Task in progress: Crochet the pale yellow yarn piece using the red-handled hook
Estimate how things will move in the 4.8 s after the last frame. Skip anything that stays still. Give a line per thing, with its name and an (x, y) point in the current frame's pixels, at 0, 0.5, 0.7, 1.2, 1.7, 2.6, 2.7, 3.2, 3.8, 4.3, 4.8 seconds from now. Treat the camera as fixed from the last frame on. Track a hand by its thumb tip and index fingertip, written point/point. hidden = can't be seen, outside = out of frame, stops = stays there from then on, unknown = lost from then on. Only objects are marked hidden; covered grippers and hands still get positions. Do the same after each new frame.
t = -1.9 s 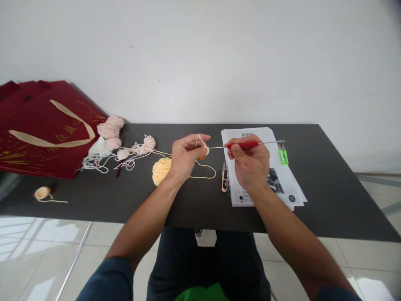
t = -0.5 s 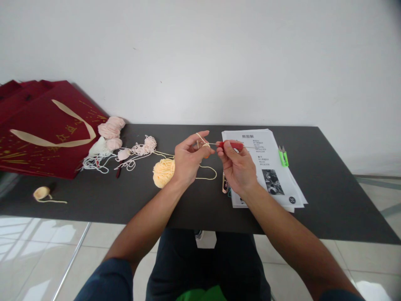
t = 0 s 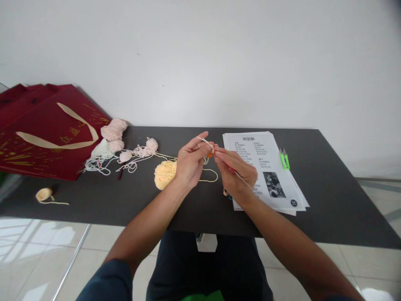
red-handled crochet hook: (228, 166) (233, 149) (236, 150) (243, 147) (243, 151) (234, 148) (235, 147) (231, 148) (236, 149) (242, 154) (238, 159)
small pale yellow crochet piece: (211, 149) (211, 153) (212, 154) (209, 154) (205, 158) (211, 152) (211, 151) (210, 152) (208, 150) stops
left hand: (212, 145)/(207, 133) (215, 151)/(212, 135) (217, 152)/(214, 136) (213, 152)/(211, 136) (209, 156)/(213, 145) (216, 153)/(216, 146) (217, 153)/(217, 146) (215, 151)/(212, 132) (212, 150)/(209, 134) (209, 150)/(208, 135) (208, 148)/(204, 135)
right hand: (215, 161)/(214, 154) (225, 149)/(229, 146) (227, 149)/(232, 147) (234, 146)/(239, 145) (232, 150)/(237, 149) (230, 145)/(230, 145) (231, 146)/(231, 145) (225, 146)/(227, 146) (228, 147)/(231, 147) (230, 151)/(236, 150) (225, 156)/(229, 154)

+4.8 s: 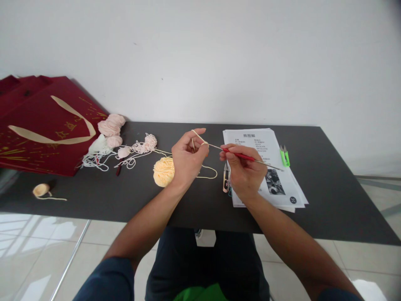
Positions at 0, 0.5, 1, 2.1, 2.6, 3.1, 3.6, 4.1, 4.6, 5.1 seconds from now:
red-handled crochet hook: (240, 156) (228, 164) (240, 149) (245, 145) (234, 145) (232, 145) (229, 162) (237, 148) (229, 162) (238, 144)
left hand: (208, 144)/(205, 131) (211, 140)/(203, 128) (216, 146)/(211, 129) (213, 149)/(213, 137) (217, 146)/(215, 142) (218, 147)/(213, 131) (214, 141)/(207, 127) (217, 147)/(211, 123) (212, 141)/(208, 126) (215, 147)/(211, 127)
right hand: (227, 152)/(231, 150) (215, 161)/(217, 154) (227, 148)/(232, 146) (235, 143)/(242, 144) (227, 142)/(230, 143) (226, 143)/(228, 143) (218, 156)/(217, 149) (227, 146)/(227, 144) (216, 161)/(216, 153) (230, 145)/(231, 142)

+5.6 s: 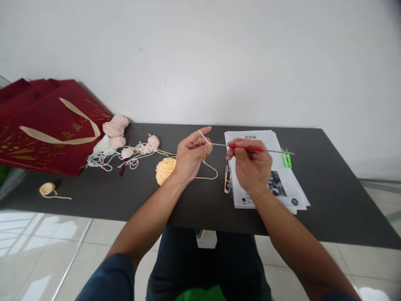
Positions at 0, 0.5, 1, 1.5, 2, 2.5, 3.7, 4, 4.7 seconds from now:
red-handled crochet hook: (246, 148) (247, 147) (244, 145) (234, 145) (235, 145) (232, 146) (245, 150) (243, 152) (236, 163)
left hand: (214, 147)/(211, 129) (211, 154)/(216, 138) (210, 154)/(215, 144) (218, 148)/(217, 141) (218, 151)/(219, 139) (217, 150)/(215, 129) (212, 146)/(209, 133) (211, 145)/(208, 133) (209, 144)/(204, 136)
right hand: (235, 147)/(239, 145) (237, 147)/(239, 147) (237, 145)/(239, 145) (231, 143)/(229, 142) (231, 142)/(230, 142) (228, 142)/(226, 143) (235, 149)/(239, 147) (233, 151)/(236, 149) (226, 159)/(226, 156)

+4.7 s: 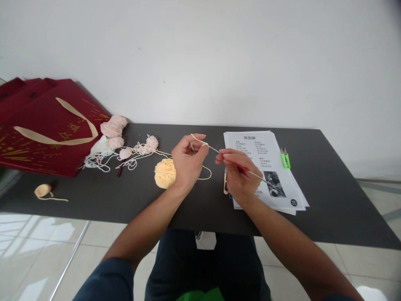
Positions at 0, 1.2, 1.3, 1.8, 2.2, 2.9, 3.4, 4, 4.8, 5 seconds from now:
red-handled crochet hook: (236, 164) (234, 150) (237, 147) (241, 156) (247, 146) (235, 145) (234, 147) (229, 164) (245, 147) (244, 150)
left hand: (208, 145)/(204, 137) (211, 143)/(207, 129) (214, 146)/(209, 130) (210, 148)/(207, 131) (214, 150)/(212, 134) (216, 147)/(213, 141) (216, 147)/(208, 128) (213, 141)/(208, 130) (214, 147)/(210, 131) (213, 148)/(209, 132)
right hand: (225, 160)/(226, 157) (225, 151)/(226, 145) (229, 148)/(231, 144) (229, 155)/(230, 152) (237, 145)/(242, 146) (231, 142)/(231, 143) (230, 143)/(230, 143) (218, 159)/(219, 152) (235, 146)/(238, 145) (233, 148)/(237, 148)

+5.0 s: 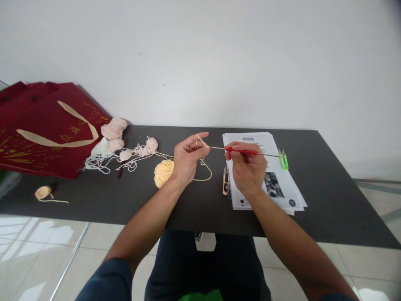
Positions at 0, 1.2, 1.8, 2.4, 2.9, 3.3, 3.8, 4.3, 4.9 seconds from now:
red-handled crochet hook: (242, 151) (230, 147) (229, 149) (234, 148) (243, 150) (242, 155) (234, 164) (224, 174) (226, 163)
left hand: (211, 149)/(207, 134) (217, 149)/(214, 144) (215, 152)/(213, 135) (215, 152)/(212, 135) (212, 150)/(210, 135) (210, 149)/(207, 136) (208, 147)/(203, 137) (205, 145)/(199, 137) (208, 144)/(203, 130)
right hand: (231, 150)/(235, 149) (226, 146)/(225, 145) (226, 146)/(225, 145) (228, 147)/(229, 147) (233, 149)/(239, 148) (230, 154)/(235, 151) (224, 160)/(225, 158) (216, 172)/(214, 165) (216, 162)/(217, 155)

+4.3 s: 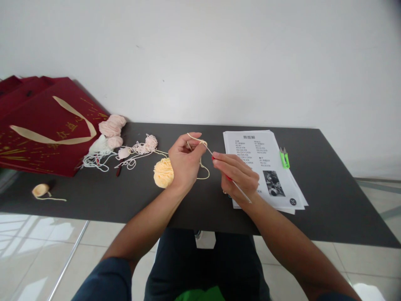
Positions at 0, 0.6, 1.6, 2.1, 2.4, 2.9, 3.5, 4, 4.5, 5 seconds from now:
red-handled crochet hook: (226, 172) (228, 162) (243, 153) (246, 151) (242, 144) (237, 144) (233, 150) (230, 166) (238, 148) (245, 146)
small pale yellow crochet piece: (204, 144) (207, 143) (210, 151) (210, 154) (212, 149) (208, 145) (212, 147) stops
left hand: (206, 143)/(200, 135) (209, 141)/(203, 128) (210, 150)/(212, 134) (213, 152)/(214, 138) (217, 149)/(214, 141) (213, 145)/(210, 136) (217, 148)/(212, 132) (215, 143)/(209, 129) (217, 148)/(213, 131) (215, 147)/(210, 129)
right hand: (217, 170)/(215, 163) (217, 161)/(219, 153) (232, 151)/(234, 150) (233, 149)/(238, 149) (236, 142)/(238, 143) (232, 142)/(234, 140) (225, 146)/(228, 146) (217, 162)/(216, 154) (230, 147)/(232, 146) (238, 144)/(241, 145)

